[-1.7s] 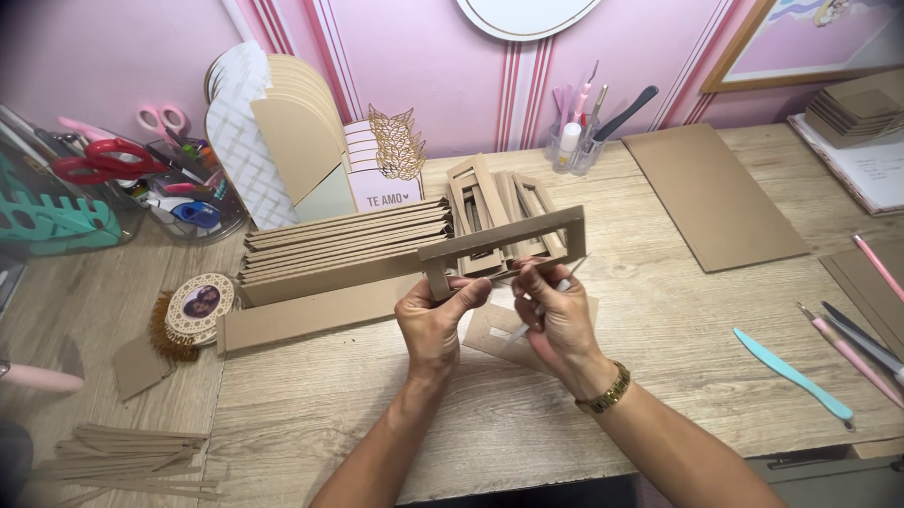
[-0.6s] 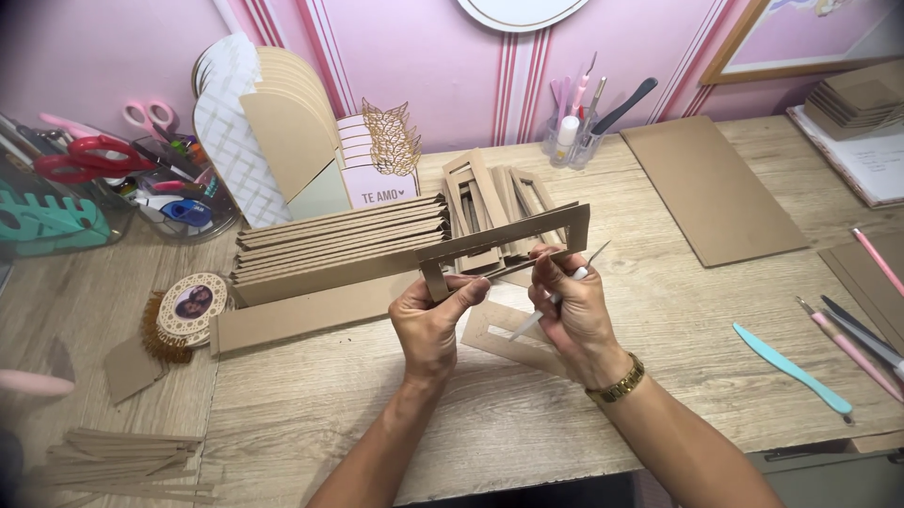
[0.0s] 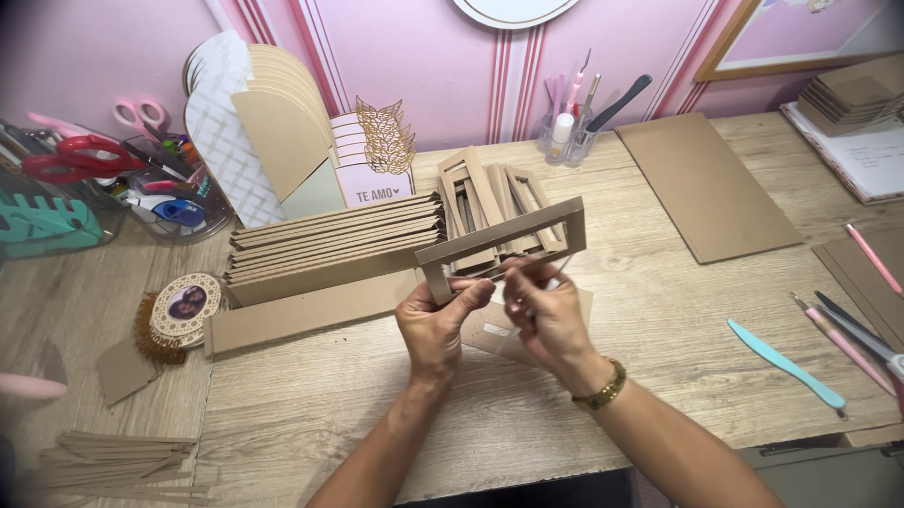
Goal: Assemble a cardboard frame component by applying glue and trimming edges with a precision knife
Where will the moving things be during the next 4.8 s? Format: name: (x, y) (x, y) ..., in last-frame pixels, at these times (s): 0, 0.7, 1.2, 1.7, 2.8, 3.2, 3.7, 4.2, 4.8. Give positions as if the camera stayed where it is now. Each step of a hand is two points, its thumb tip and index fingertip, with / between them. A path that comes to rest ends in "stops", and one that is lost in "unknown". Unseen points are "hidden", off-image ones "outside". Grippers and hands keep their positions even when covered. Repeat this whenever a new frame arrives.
brown cardboard window frame: (503, 247) (495, 247) (498, 259) (497, 259) (494, 257) (491, 250) (520, 298) (432, 315) (418, 328)
white precision knife: (545, 291) (561, 289) (562, 291) (559, 293) (557, 293) (554, 292) (551, 290) (527, 313) (495, 280)
left hand: (491, 282)/(475, 284) (478, 281)/(463, 282) (481, 277)/(462, 269) (478, 277)/(456, 270) (476, 278)/(460, 274) (476, 277)/(460, 273) (463, 267)/(447, 229) (464, 275)/(458, 236) (473, 287)/(472, 245)
right hand: (508, 268)/(508, 268) (546, 249)/(542, 246) (529, 254)/(535, 243) (523, 254)/(530, 249) (520, 257)/(528, 246) (531, 253)/(533, 244) (514, 260)/(510, 249) (517, 256)/(495, 282) (484, 288)/(493, 319)

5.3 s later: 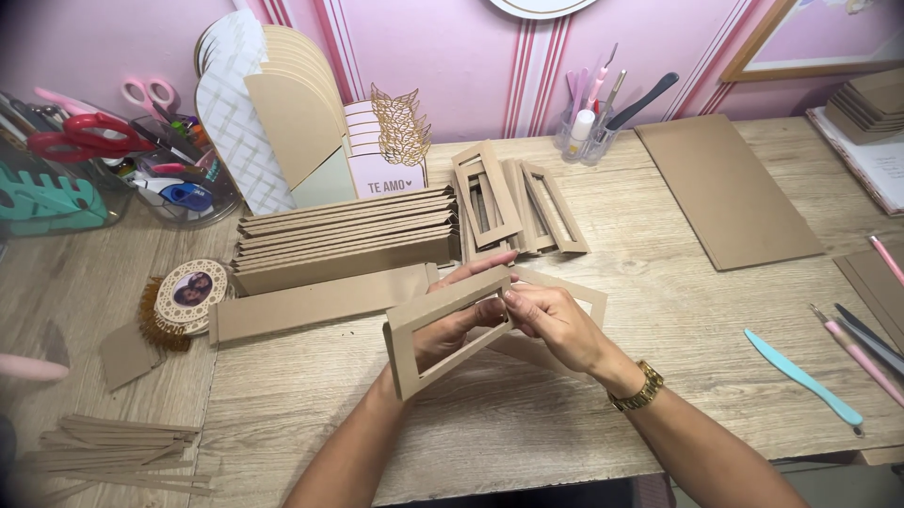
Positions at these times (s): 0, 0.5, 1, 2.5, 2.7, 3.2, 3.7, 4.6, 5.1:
brown cardboard window frame: (449, 330) (461, 286) (450, 296) (448, 302) (450, 305) (456, 302) (454, 295) stops
left hand: (511, 297)/(509, 247) (531, 317)/(516, 265) (519, 302)/(509, 278) (513, 301)/(509, 269) (516, 308)/(510, 270) (519, 310)/(516, 275) (519, 307)/(512, 271) (527, 308)/(523, 275) (527, 308)/(522, 273)
right hand: (507, 295)/(530, 337) (523, 271)/(531, 314) (519, 283)/(532, 325) (509, 284)/(501, 328) (514, 282)/(520, 331) (526, 277)/(528, 321) (517, 286)/(527, 330) (520, 277)/(521, 326) (523, 274)/(536, 320)

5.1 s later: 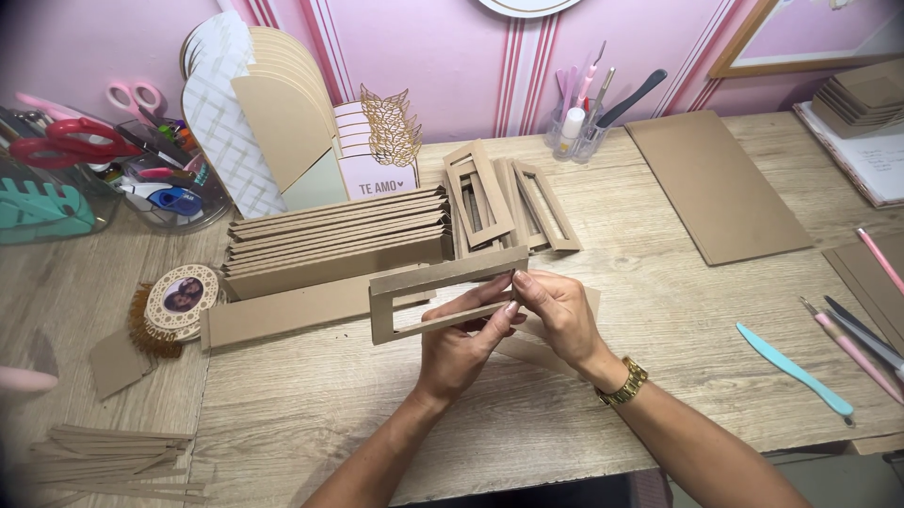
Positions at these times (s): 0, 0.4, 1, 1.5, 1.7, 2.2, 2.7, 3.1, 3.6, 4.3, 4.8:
brown cardboard window frame: (448, 295) (450, 295) (474, 235) (485, 245) (487, 246) (518, 262) (520, 255) (516, 259) (475, 243) (504, 255) (485, 246)
left hand: (519, 307)/(513, 273) (515, 305)/(508, 274) (474, 275)/(469, 241) (487, 281)/(476, 251) (488, 277)/(481, 254) (506, 298)/(504, 275) (518, 298)/(516, 289) (515, 306)/(506, 284) (493, 281)/(475, 261) (508, 293)/(496, 273) (496, 291)/(486, 268)
right hand: (514, 273)/(528, 319) (511, 270)/(525, 319) (511, 275)/(524, 306) (502, 283)/(518, 321) (498, 284)/(515, 321) (522, 274)/(517, 262) (529, 264)/(525, 260) (524, 269)/(517, 263) (510, 278)/(504, 312) (510, 272)/(514, 265) (514, 258)/(513, 250)

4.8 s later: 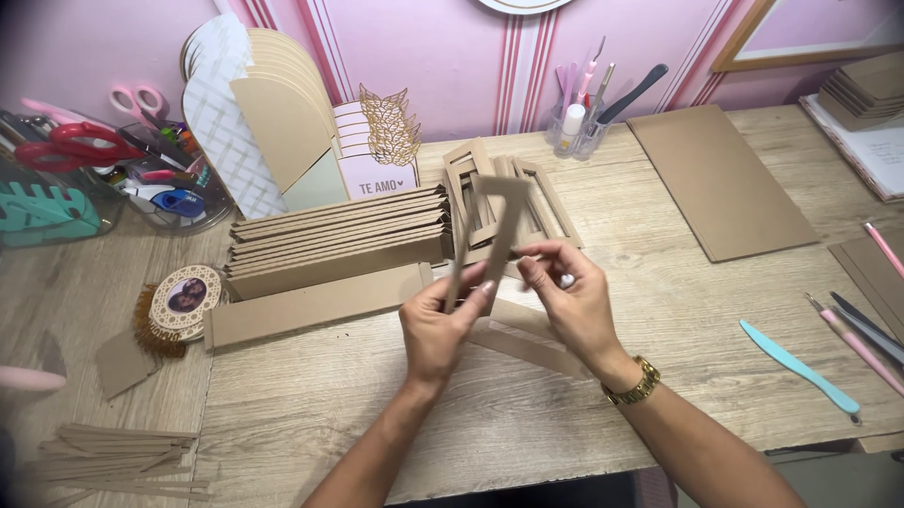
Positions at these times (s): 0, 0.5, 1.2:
brown cardboard window frame: (486, 244) (465, 238) (467, 244)
left hand: (497, 288)/(487, 266) (487, 276)/(472, 253) (491, 283)/(479, 245)
right hand: (514, 256)/(514, 248) (503, 278)/(498, 316) (497, 291)/(507, 323)

